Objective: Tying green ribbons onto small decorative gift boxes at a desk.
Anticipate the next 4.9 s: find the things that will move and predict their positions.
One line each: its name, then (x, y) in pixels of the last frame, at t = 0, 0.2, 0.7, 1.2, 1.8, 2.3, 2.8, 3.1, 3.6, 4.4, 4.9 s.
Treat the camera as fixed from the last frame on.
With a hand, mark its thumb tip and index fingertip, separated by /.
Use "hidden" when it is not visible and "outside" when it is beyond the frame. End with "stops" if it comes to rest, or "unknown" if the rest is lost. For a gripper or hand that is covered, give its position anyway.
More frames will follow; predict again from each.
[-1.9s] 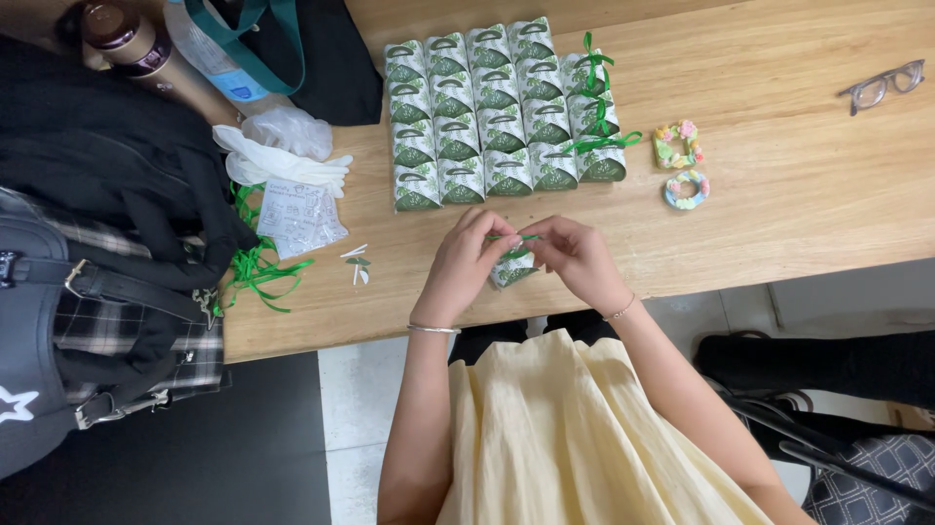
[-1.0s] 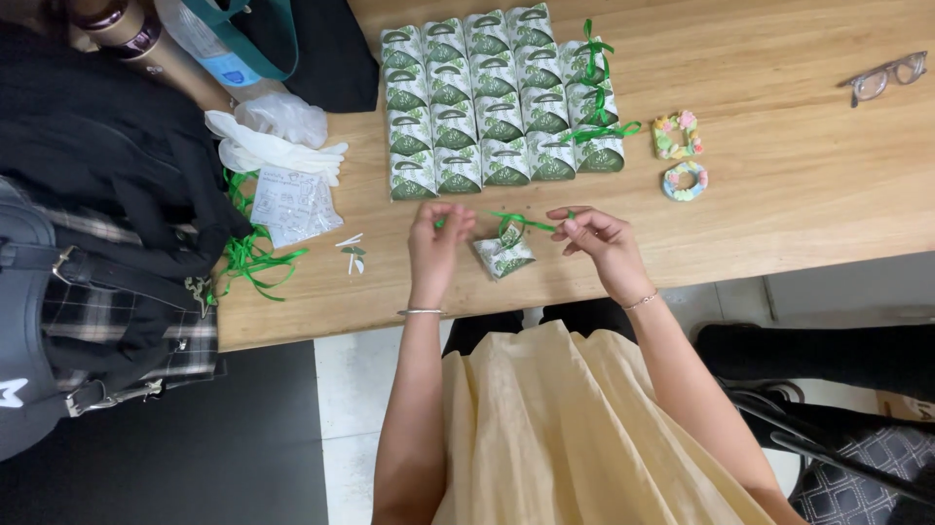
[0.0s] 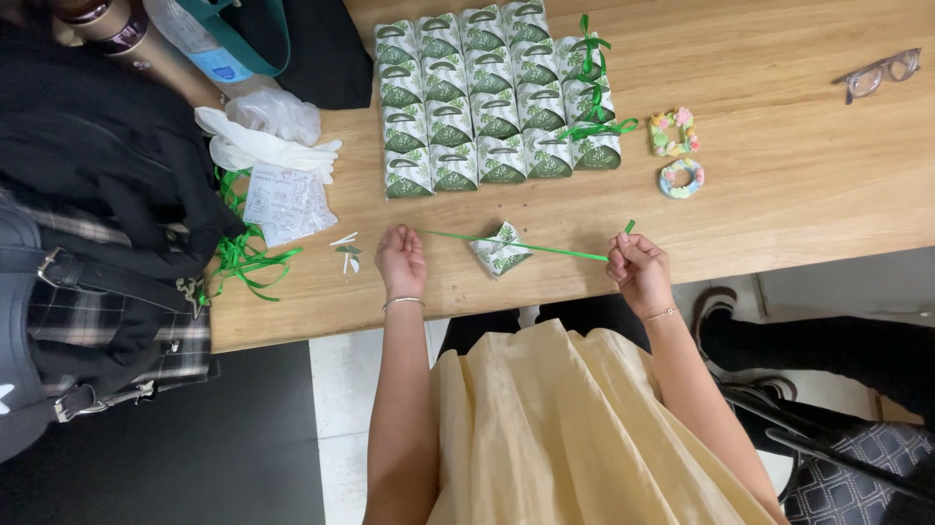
small green and white gift box: (501, 251) (501, 251) (502, 258) (505, 263) (523, 272) (524, 270) (525, 275) (523, 277) (528, 276) stops
green ribbon: (505, 244) (507, 243) (503, 251) (505, 256) (525, 254) (524, 243) (520, 250) (520, 252) (522, 255) (531, 256) (529, 264)
left hand: (390, 227)/(395, 224) (396, 237)/(399, 237) (493, 260)/(498, 237) (489, 266)/(476, 264) (506, 251)/(509, 248) (519, 250)/(517, 241) (520, 251)/(507, 236) (519, 255)/(522, 234) (518, 251)/(517, 247) (525, 264)/(525, 258) (535, 268)/(527, 262)
right hand: (624, 234)/(615, 243) (638, 225)/(627, 231) (513, 272)/(519, 242) (532, 256)/(534, 253) (547, 241)/(532, 249) (530, 241)/(527, 233) (532, 251)/(518, 245) (524, 258)/(519, 251) (528, 245)/(528, 247) (533, 242)/(531, 244) (531, 251)/(528, 250)

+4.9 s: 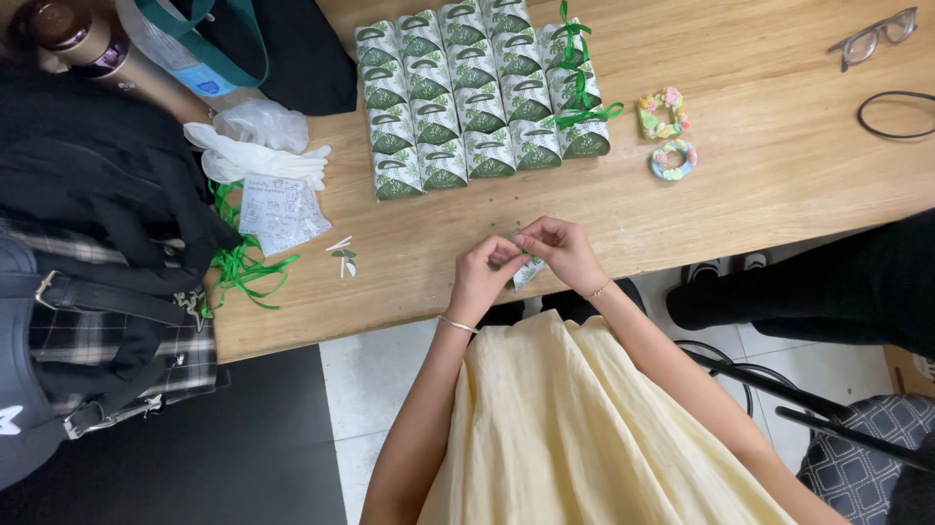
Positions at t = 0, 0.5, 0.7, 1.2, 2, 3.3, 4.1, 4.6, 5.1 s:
green ribbon: (522, 254) (523, 256) (526, 253) (531, 270) (521, 257) (516, 247) (513, 249) (508, 251) (503, 240)
left hand: (527, 257)/(519, 252) (521, 261)/(515, 252) (518, 258)/(516, 248) (522, 264)/(519, 264) (520, 265)/(521, 266) (505, 252)/(508, 253) (499, 249)/(502, 245) (499, 248)/(494, 243) (437, 225)/(430, 215)
right hand: (523, 240)/(520, 240) (525, 246)/(524, 243) (534, 236)/(526, 237) (533, 252)/(529, 262) (534, 251)/(526, 252) (535, 237)/(535, 240) (539, 235)/(538, 237) (543, 230)/(543, 221) (529, 246)/(528, 236)

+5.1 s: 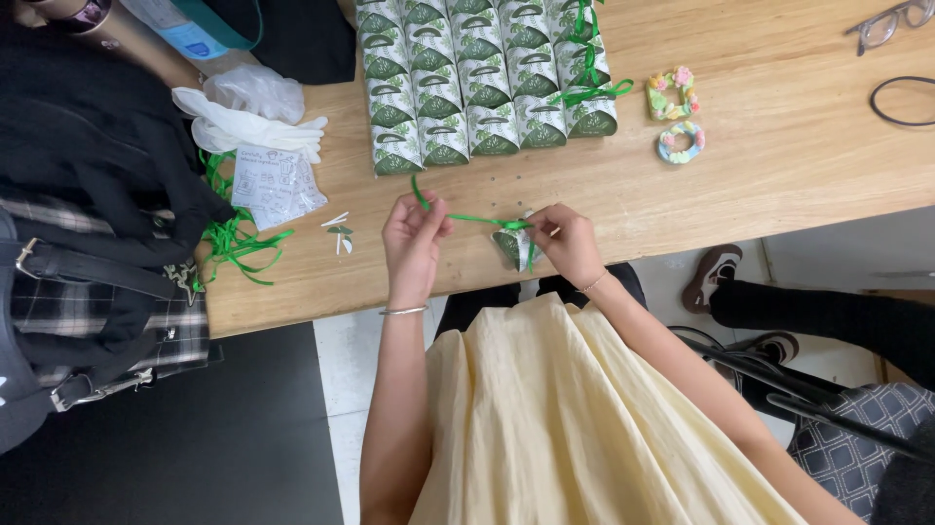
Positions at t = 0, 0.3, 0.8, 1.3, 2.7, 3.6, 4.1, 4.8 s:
small green and white gift box: (516, 245) (517, 235) (527, 237) (522, 239) (521, 210) stops
green ribbon: (505, 225) (500, 229) (524, 206) (530, 239) (518, 187) (524, 179) (519, 186) (504, 209)
left hand: (439, 207)/(432, 197) (413, 220)/(404, 196) (518, 248)/(514, 193) (517, 234)/(525, 221) (512, 189)/(520, 183) (520, 185)/(519, 177) (520, 190)/(508, 175) (517, 197)/(517, 189)
right hand: (531, 232)/(530, 221) (531, 230)/(528, 223) (562, 205)/(559, 202) (563, 244)/(571, 240) (530, 182)/(526, 188) (531, 177)/(533, 174) (528, 185)/(521, 181) (522, 185)/(515, 189)

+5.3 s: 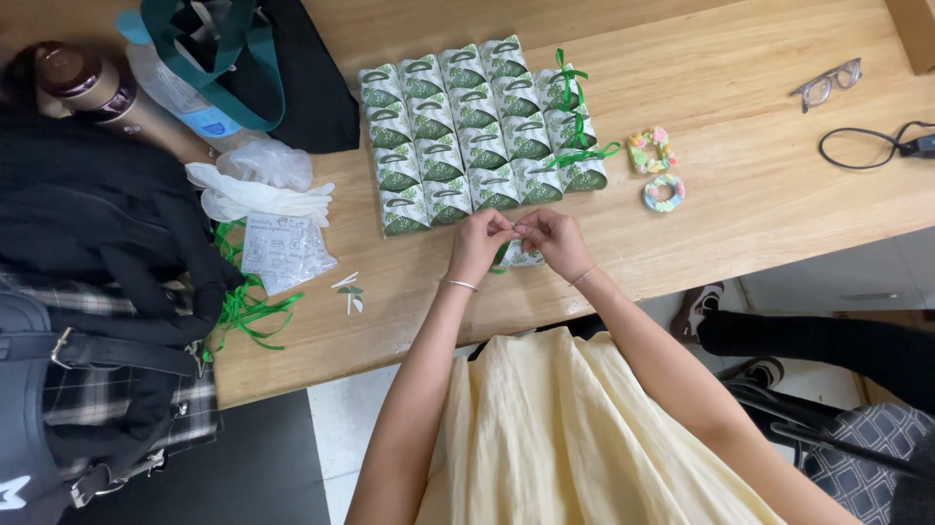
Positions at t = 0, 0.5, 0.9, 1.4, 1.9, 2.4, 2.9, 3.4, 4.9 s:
green ribbon: (505, 249) (518, 231) (518, 235) (525, 243) (531, 243) (521, 243) (521, 252) (516, 254) (507, 242)
left hand: (515, 234)/(506, 230) (520, 235)/(508, 235) (517, 239)/(515, 231) (520, 244)/(522, 239) (521, 243)/(520, 236) (517, 236)/(518, 231) (518, 244)/(516, 239) (516, 241)/(516, 230) (479, 255)/(486, 260)
right hand: (521, 228)/(520, 227) (522, 220)/(522, 219) (522, 220)/(522, 219) (526, 222)/(529, 220) (527, 225)/(530, 221) (529, 227)/(527, 236) (530, 233)/(524, 236) (523, 230)/(521, 234) (509, 256)/(520, 220)

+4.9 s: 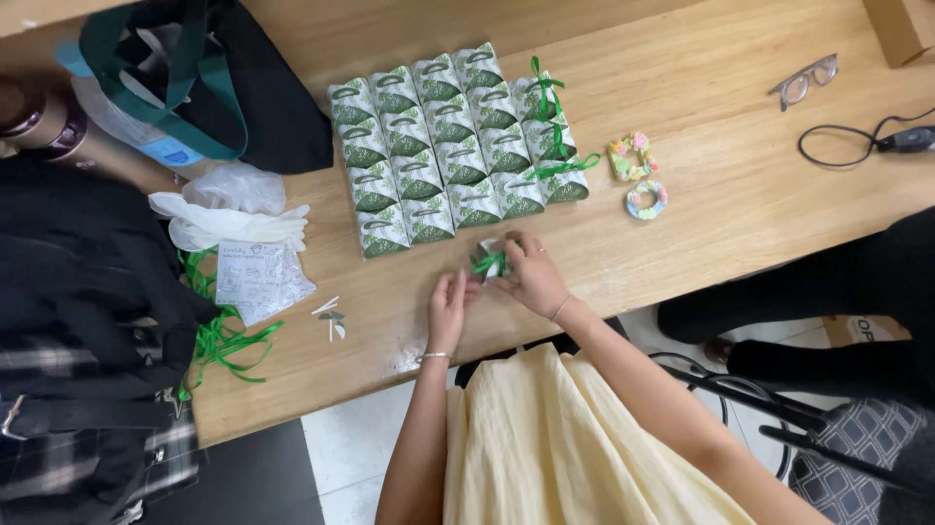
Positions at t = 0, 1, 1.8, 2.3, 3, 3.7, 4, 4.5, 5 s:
small green and white gift box: (492, 260) (537, 76) (531, 53) (526, 45) stops
green ribbon: (489, 264) (543, 69) (540, 47) (537, 30) stops
small green and white gift box: (519, 194) (519, 194) (519, 194) (519, 194) (519, 194) (519, 194) (519, 194) (519, 186) (535, 238)
green ribbon: hidden hidden hidden hidden (265, 352) (490, 358) (513, 310) (641, 222) (556, 235)
left hand: (462, 277)/(469, 280) (474, 289)/(476, 294) (465, 289)/(466, 289) (257, 316)/(213, 308) (258, 343)/(239, 343) (488, 357)/(477, 349) (498, 329)/(490, 317) (529, 189)/(535, 183) (539, 245)/(532, 241)
right hand: (492, 280)/(501, 244) (532, 25)/outside (560, 61)/(537, 17) (549, 230)/(541, 230) (513, 278)/(498, 277) (501, 356)/(494, 352) (531, 303)/(529, 303) (652, 226)/(649, 233) (559, 249)/(555, 241)

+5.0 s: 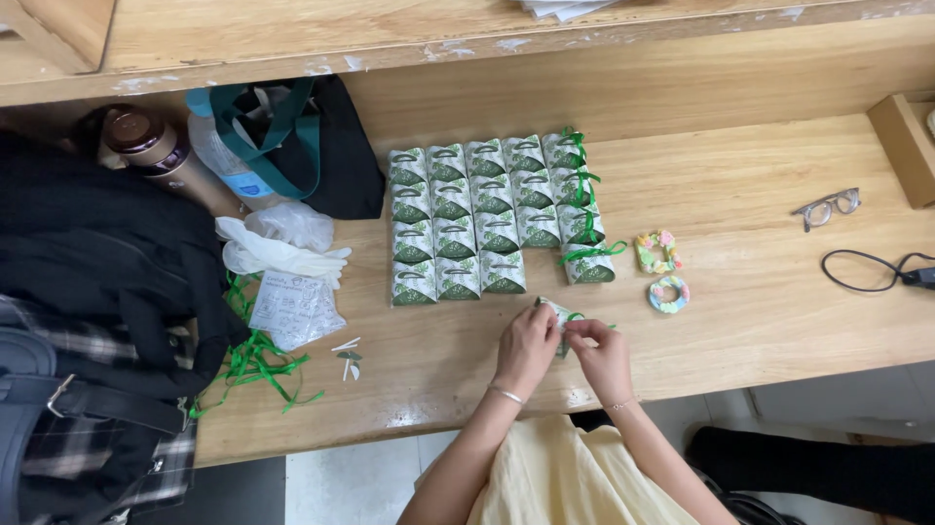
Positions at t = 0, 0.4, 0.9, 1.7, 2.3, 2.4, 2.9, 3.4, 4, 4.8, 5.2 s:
small green and white gift box: (552, 319) (526, 353) (519, 349) (518, 354) (514, 342) (515, 342) (506, 345) (504, 347) (518, 345) stops
green ribbon: (573, 319) (552, 336) (529, 334) (532, 339) (518, 333) (521, 326) (489, 370) (508, 341) (515, 332) (527, 312) (534, 311)
left hand: (555, 327)/(549, 322) (524, 345)/(518, 336) (519, 347)/(516, 336) (511, 349)/(507, 346) (510, 367)/(494, 360) (509, 367)/(494, 362) (474, 381)/(467, 372) (453, 341)/(443, 353) (495, 327)/(485, 325) (530, 336)/(523, 294) (523, 328)/(522, 314)
right hand: (574, 334)/(571, 325) (525, 343)/(521, 335) (529, 341)/(528, 332) (522, 356)/(527, 335) (523, 352)/(527, 354) (522, 352)/(526, 354) (518, 356)/(525, 349) (553, 329)/(548, 333) (542, 327)/(537, 319) (532, 323)/(531, 325) (537, 319)/(534, 320)

